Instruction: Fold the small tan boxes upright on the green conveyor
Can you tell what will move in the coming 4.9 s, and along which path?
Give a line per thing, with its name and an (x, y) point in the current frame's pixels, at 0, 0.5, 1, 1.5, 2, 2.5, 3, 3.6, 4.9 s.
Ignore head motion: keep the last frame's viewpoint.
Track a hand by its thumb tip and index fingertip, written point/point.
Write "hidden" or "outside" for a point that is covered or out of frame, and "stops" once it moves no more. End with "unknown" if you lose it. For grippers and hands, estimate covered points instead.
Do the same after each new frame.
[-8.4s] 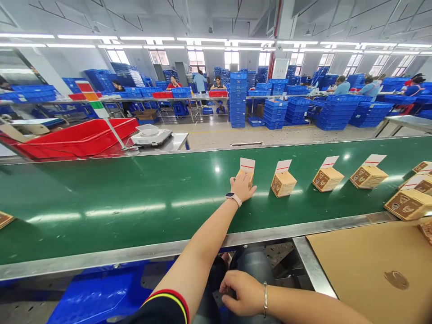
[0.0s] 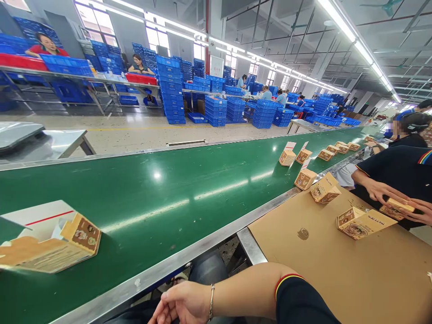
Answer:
small tan box with white flap: (59, 243) (59, 243) (59, 243) (59, 243) (59, 243) (145, 206) (165, 198) (182, 192) (227, 170)
small tan box with white flap: hidden outside outside outside outside outside outside outside (167, 191)
right hand: (160, 303)/(152, 321) (162, 303)/(151, 322) (152, 308)/outside (161, 294)/(167, 299) (186, 224)/(192, 228) (179, 207)/(182, 191) (180, 204)/(182, 181) (194, 194)/(195, 194) (202, 210)/(210, 191)

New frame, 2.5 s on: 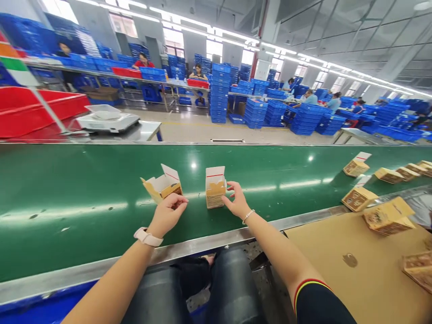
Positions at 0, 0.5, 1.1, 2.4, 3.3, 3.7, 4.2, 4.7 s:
small tan box with white flap: (215, 191) (227, 188) (241, 186) (286, 175) stops
small tan box with white flap: (165, 187) (165, 187) (165, 187) (222, 183) (238, 182) (245, 181) (254, 181) (260, 178)
left hand: (186, 203)/(185, 204) (195, 194)/(192, 194) (235, 190)/(236, 190) (223, 187)/(220, 181) (241, 182)/(244, 176) (242, 175)/(244, 169) (253, 183)/(254, 178) (213, 177)/(215, 174)
right hand: (221, 199)/(225, 185) (222, 196)/(226, 176) (235, 190)/(235, 191) (238, 207)/(248, 191) (240, 182)/(241, 181) (249, 174)/(252, 178) (253, 176)/(259, 175) (265, 169)/(272, 169)

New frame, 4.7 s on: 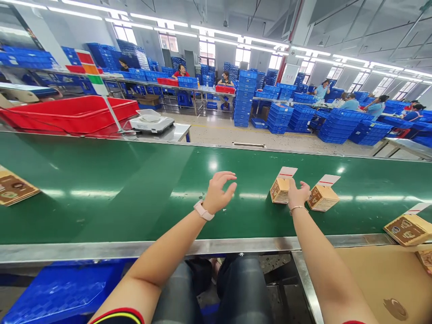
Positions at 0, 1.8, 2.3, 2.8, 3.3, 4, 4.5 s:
left hand: (234, 183)/(236, 180) (213, 162)/(216, 173) (213, 165)/(215, 176) (210, 165)/(214, 174) (217, 171)/(211, 172) (206, 167)/(188, 174) (217, 174)/(190, 179)

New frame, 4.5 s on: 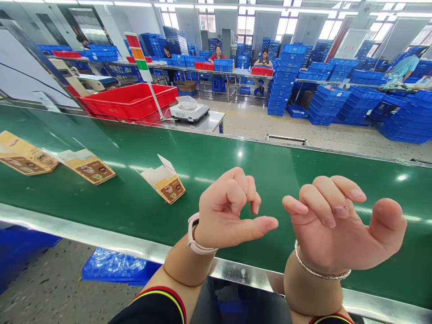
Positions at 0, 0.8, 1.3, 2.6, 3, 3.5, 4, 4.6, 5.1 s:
left hand: (278, 218)/(233, 217) (294, 232)/(303, 209) (293, 251)/(274, 241) (276, 223)/(254, 221) (273, 224)/(249, 221) (290, 237)/(263, 226) (313, 265)/(266, 244) (297, 241)/(269, 229) unknown
right hand: (400, 200)/(359, 202) (302, 202)/(316, 176) (282, 203)/(319, 176) (284, 203)/(304, 177) (282, 207)/(290, 179) (307, 203)/(303, 181) (301, 200)/(298, 180) (302, 209)/(305, 186) (275, 211)/(280, 191)

